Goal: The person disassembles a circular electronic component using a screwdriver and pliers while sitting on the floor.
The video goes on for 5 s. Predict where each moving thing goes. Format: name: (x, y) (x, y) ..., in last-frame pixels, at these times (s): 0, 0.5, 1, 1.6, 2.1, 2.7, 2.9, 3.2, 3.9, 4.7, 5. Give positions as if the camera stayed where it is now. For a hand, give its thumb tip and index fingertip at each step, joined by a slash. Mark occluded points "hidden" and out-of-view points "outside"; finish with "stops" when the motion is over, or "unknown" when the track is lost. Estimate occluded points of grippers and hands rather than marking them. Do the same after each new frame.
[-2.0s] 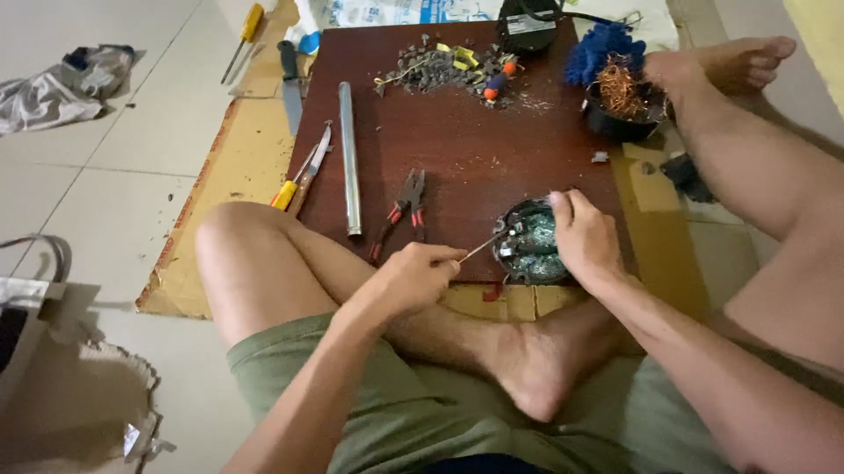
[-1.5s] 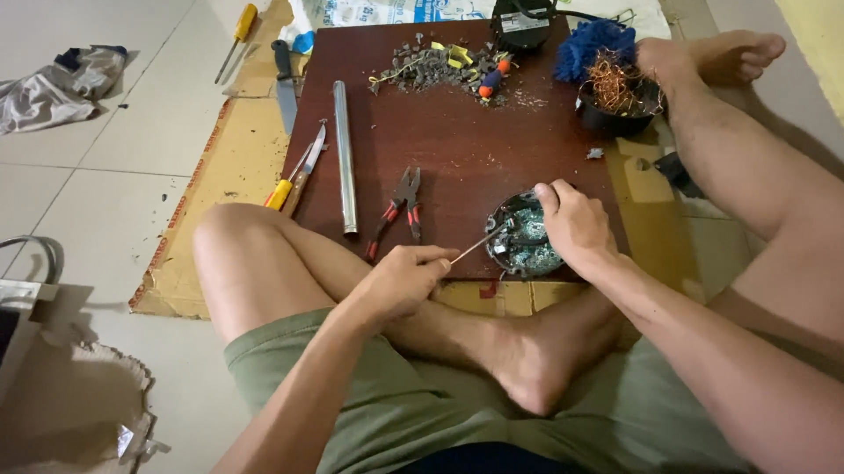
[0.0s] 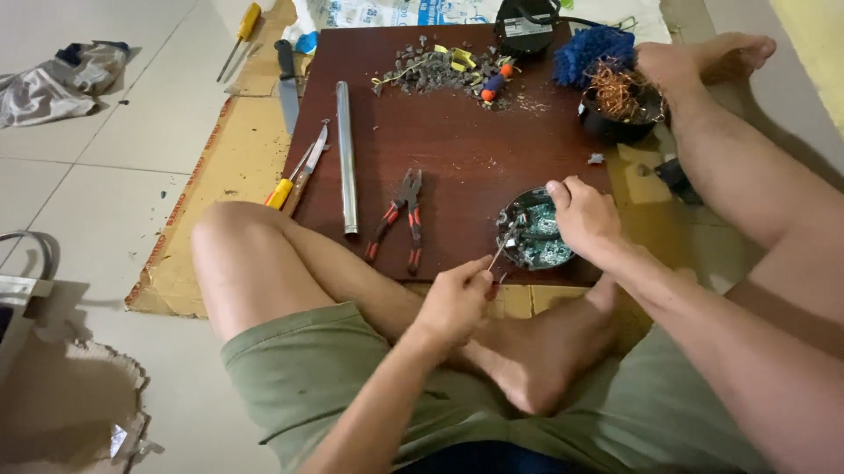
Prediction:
round black housing with green circuit board: (538, 230) (538, 232) (539, 228) (540, 230) (541, 224) (543, 231) (537, 226) (558, 229) (550, 216) (536, 214) (546, 217)
dark purple-handled screwdriver: (485, 271) (472, 257) (474, 262) (478, 268) (481, 243) (447, 237) (457, 239) (458, 271) (470, 268) (496, 276) (493, 279)
left hand: (487, 282)/(494, 267) (466, 270)/(477, 261) (486, 278)/(492, 282) (474, 276)/(478, 262) (475, 271)/(484, 247) (445, 246)/(448, 239) (456, 247)/(463, 244) (460, 280)/(465, 265) (458, 282)/(475, 275) (487, 308)/(492, 282) (485, 303)/(492, 283)
right hand: (545, 184)/(553, 198) (540, 182)/(549, 195) (534, 177)/(542, 192) (534, 184)/(544, 195) (566, 185)/(573, 196) (574, 205)/(582, 196) (555, 194)/(560, 190) (561, 173)/(588, 164) (551, 217)/(578, 185) (539, 209)/(555, 176) (548, 219)/(584, 185)

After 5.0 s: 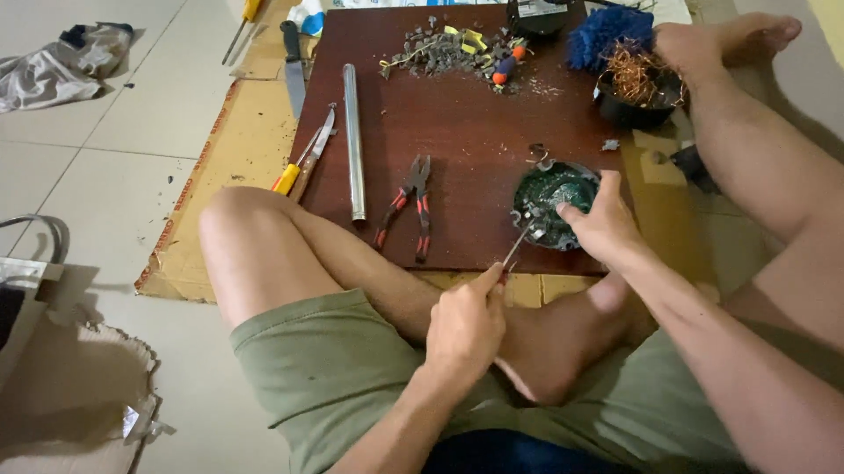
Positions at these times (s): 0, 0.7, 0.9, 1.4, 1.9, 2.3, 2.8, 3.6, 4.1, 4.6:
round black housing with green circuit board: (558, 205) (561, 213) (553, 208) (545, 208) (547, 213) (556, 204) (577, 210) (578, 215) (571, 213) (571, 217)
dark purple-handled screwdriver: (502, 267) (503, 269) (493, 265) (482, 257) (470, 254) (479, 267) (488, 252) (511, 225) hidden hidden
left hand: (494, 291)/(501, 271) (497, 284)/(501, 268) (486, 292)/(494, 274) (475, 281)/(486, 275) (459, 263)/(474, 255) (474, 268)/(484, 259) (491, 262)/(473, 268) (496, 232)/(487, 244) (518, 250)/(508, 261) (553, 263)/(546, 261)
right hand: (560, 207)/(598, 173) (569, 211)/(602, 192) (564, 201)/(587, 184) (552, 199)/(562, 169) (557, 204)/(565, 175) (556, 178)/(566, 162) (571, 154)/(575, 156) (585, 164)/(590, 181) (575, 166)/(588, 177) (574, 169)/(587, 179)

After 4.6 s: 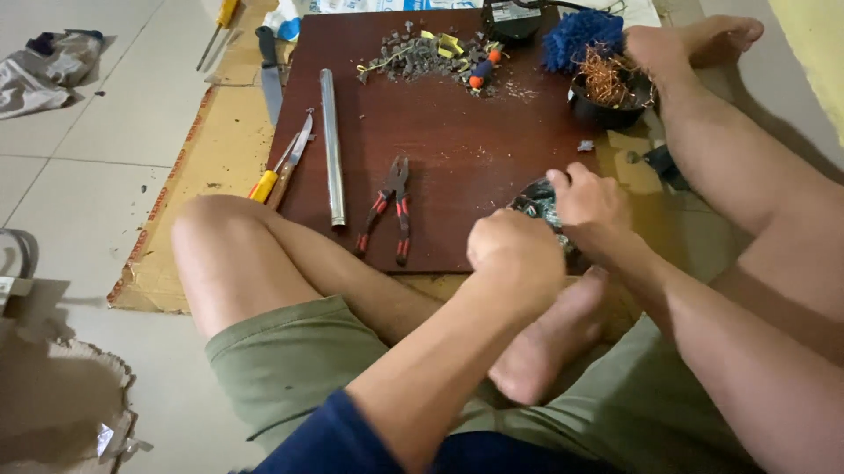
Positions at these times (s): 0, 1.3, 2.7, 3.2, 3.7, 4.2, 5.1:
round black housing with green circuit board: (550, 219) (548, 223) (555, 230) (555, 228) (549, 220) (538, 155) (560, 193)
dark purple-handled screwdriver: hidden hidden hidden (505, 239) (503, 234) (414, 263) (389, 207)
left hand: (532, 266)/(526, 264) (491, 267)/(500, 263) (504, 263)/(503, 272) (493, 283)/(498, 252) (496, 251)/(506, 246) (417, 266)/(424, 252) (288, 180)/(275, 189)
right hand: (551, 171)/(565, 181) (522, 201)/(580, 194) (536, 209)/(575, 194) (536, 209)/(576, 197) (530, 201)/(570, 185) (529, 175)/(541, 143) (563, 172)/(599, 173)

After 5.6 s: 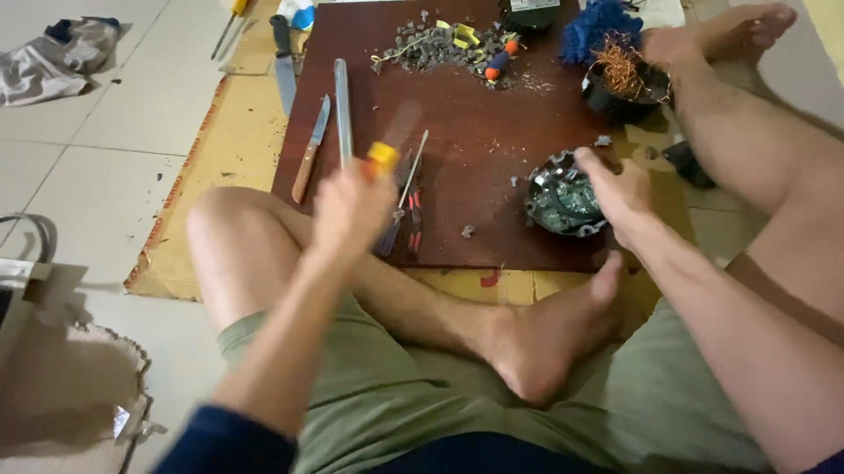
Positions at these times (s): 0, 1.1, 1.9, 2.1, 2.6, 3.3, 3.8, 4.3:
round black housing with green circuit board: (570, 194) (572, 234) stops
yellow and red-handled screwdriver: (382, 157) (482, 235) (484, 221) stops
left hand: (355, 164)/(334, 155) (488, 251)/(487, 237) (485, 227)/(490, 223) stops
right hand: (586, 157)/(605, 173) (554, 213)/(573, 198) (548, 215)/(566, 200) stops

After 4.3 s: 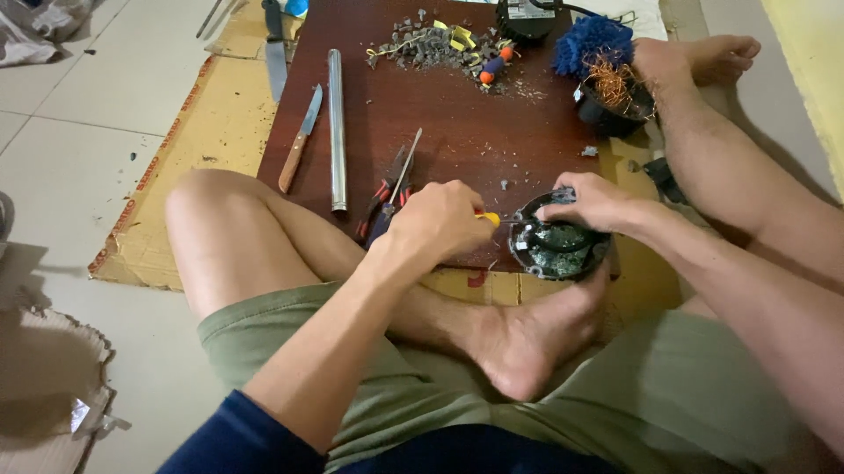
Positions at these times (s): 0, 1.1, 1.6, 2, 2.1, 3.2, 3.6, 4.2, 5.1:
round black housing with green circuit board: (559, 234) (562, 236) (562, 238) (563, 238) (563, 238) (571, 236) (569, 237) (568, 238) (577, 240)
yellow and red-handled screwdriver: (491, 219) (485, 264) (492, 264) (495, 266) (499, 269) (507, 259) (510, 255) (506, 255) (531, 264)
left hand: (486, 227)/(485, 225) (471, 250)/(484, 274) (477, 255)/(484, 273) (482, 260)/(478, 278) (490, 263)/(495, 279) (514, 240)/(498, 236) (519, 277)/(505, 264) (524, 262)/(501, 267) (513, 261)/(527, 283)
right hand: (537, 216)/(552, 202) (537, 223)/(541, 197) (536, 226)/(542, 202) (536, 221)/(542, 198) (534, 220)/(541, 196) (556, 216)/(568, 190) (557, 222)/(568, 194) (556, 223)/(568, 195) (568, 224)/(581, 196)

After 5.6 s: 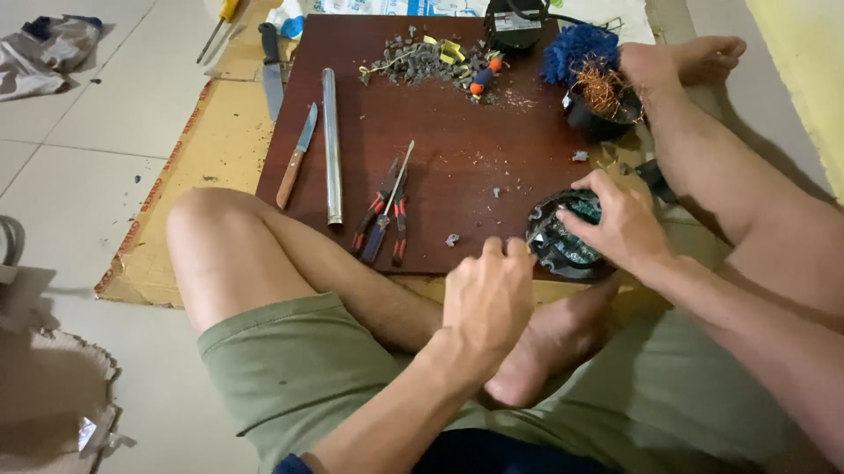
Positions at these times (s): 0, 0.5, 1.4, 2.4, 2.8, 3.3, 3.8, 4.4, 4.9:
yellow and red-handled screwdriver: (515, 262) (509, 254) (517, 263) (527, 256) (514, 238) (512, 255) (518, 260) (517, 257) (524, 260)
left hand: (529, 263)/(512, 262) (516, 274)/(494, 261) (506, 243)/(520, 268) (519, 247)/(530, 271) (509, 259)/(502, 249) (520, 281)/(496, 259) (509, 253)/(512, 269) (515, 254)/(506, 260) (521, 260)/(527, 272)

